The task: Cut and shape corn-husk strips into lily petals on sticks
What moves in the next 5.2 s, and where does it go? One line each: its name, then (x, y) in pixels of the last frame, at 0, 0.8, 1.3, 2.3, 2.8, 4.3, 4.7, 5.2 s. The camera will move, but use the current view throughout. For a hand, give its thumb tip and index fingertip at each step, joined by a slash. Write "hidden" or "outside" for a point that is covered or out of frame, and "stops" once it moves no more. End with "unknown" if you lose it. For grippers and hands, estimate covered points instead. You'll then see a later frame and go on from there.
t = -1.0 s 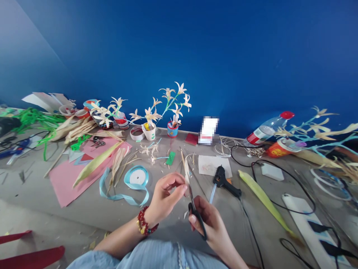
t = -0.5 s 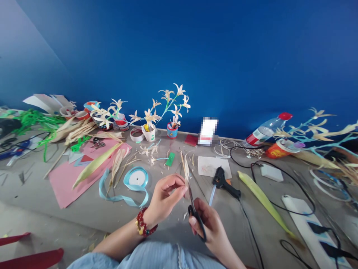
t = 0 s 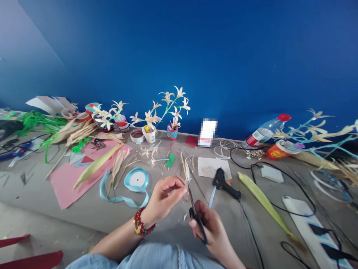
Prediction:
left hand: (186, 189)/(184, 197) (186, 187)/(185, 197) (186, 187)/(186, 197) (186, 189)/(186, 198) (186, 189)/(185, 199) (186, 189)/(185, 199) (183, 186)/(183, 194) (183, 185)/(180, 190)

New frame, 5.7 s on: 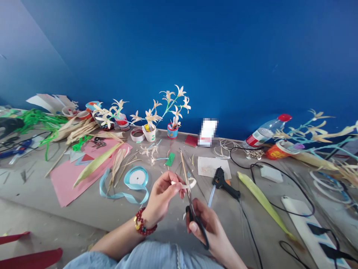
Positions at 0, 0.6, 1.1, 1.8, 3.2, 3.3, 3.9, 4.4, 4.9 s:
right hand: (192, 224)/(191, 221) (193, 221)/(195, 222) (190, 214)/(193, 219) (191, 222)/(193, 220) (191, 223)/(196, 222) (193, 224)/(196, 223) (192, 224)/(194, 221) (192, 224)/(192, 221) (190, 221)/(194, 219)

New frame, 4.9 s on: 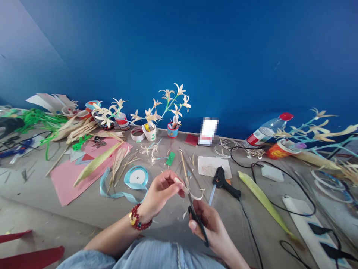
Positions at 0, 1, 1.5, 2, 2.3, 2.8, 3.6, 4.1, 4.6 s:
left hand: (183, 183)/(178, 185) (182, 182)/(179, 185) (183, 184)/(179, 187) (184, 184)/(178, 187) (184, 185)/(178, 188) (184, 185)/(179, 188) (183, 186)/(180, 190) (185, 188)/(180, 192) (185, 190)/(180, 193)

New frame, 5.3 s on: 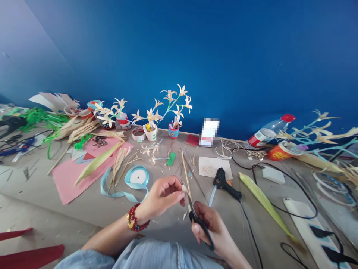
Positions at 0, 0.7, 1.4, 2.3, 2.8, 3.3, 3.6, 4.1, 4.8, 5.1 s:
black-handled scissors: (195, 215) (195, 215) (230, 226) (228, 220) stops
pale corn-husk petal strip: (185, 191) (183, 194) (184, 192) (188, 194) (191, 198) (190, 199) (190, 194) (189, 195) (193, 194) (198, 196)
left hand: (187, 192)/(181, 195) (186, 193)/(180, 197) (181, 186)/(178, 192) (186, 190)/(181, 195) (190, 198)/(187, 200) (181, 197)/(192, 195) (185, 195)/(190, 200) (180, 193)/(184, 197) (179, 187)/(186, 189) (189, 195)/(194, 195)
right hand: (194, 225)/(197, 223) (193, 223)/(201, 224) (224, 231)/(237, 242) (232, 234)/(242, 245) (194, 200)/(195, 211) (193, 201)/(195, 207) (195, 199)/(192, 201) (195, 200)/(193, 208) (202, 201)/(201, 208) (202, 199)/(201, 206)

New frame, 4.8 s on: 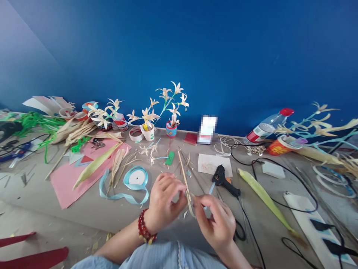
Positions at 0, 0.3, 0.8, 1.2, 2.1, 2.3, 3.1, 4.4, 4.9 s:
pale corn-husk petal strip: (191, 194) (197, 196) (200, 196) (204, 197) (197, 193) (198, 196) (197, 192) (183, 188) (187, 193)
left hand: (178, 187)/(185, 189) (188, 195)/(192, 195) (182, 187)/(187, 189) (178, 183)/(185, 184) (191, 194)/(196, 197) (180, 183)/(185, 186) (190, 193)/(194, 198) (184, 196)/(187, 204) (185, 196)/(187, 203)
right hand: (201, 200)/(199, 208) (201, 199)/(200, 205) (203, 198)/(203, 207) (207, 200)/(207, 208) (200, 198)/(198, 203) (205, 200)/(203, 207) (202, 197)/(198, 199) (204, 194)/(202, 200) (196, 197)/(195, 204)

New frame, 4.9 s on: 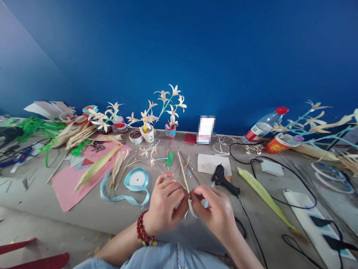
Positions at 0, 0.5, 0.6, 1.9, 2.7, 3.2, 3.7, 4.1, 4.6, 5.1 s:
pale corn-husk petal strip: (187, 192) (189, 192) (187, 192) (180, 186) (192, 195) (191, 195) (196, 194) stops
left hand: (184, 195)/(187, 202) (182, 193)/(185, 202) (183, 194)/(186, 203) (175, 191)/(178, 197) (187, 194)/(187, 203) (187, 197)/(185, 202) (183, 196)/(183, 200) (190, 199)/(186, 202) (189, 197)/(189, 200) (190, 200)/(189, 197)
right hand: (195, 196)/(194, 203) (194, 196)/(193, 201) (193, 195)/(193, 203) (200, 191)/(198, 197) (194, 191)/(197, 198) (193, 190)/(197, 198) (198, 189)/(203, 196) (197, 189)/(201, 198) (196, 190)/(201, 199) (201, 187)/(204, 195)

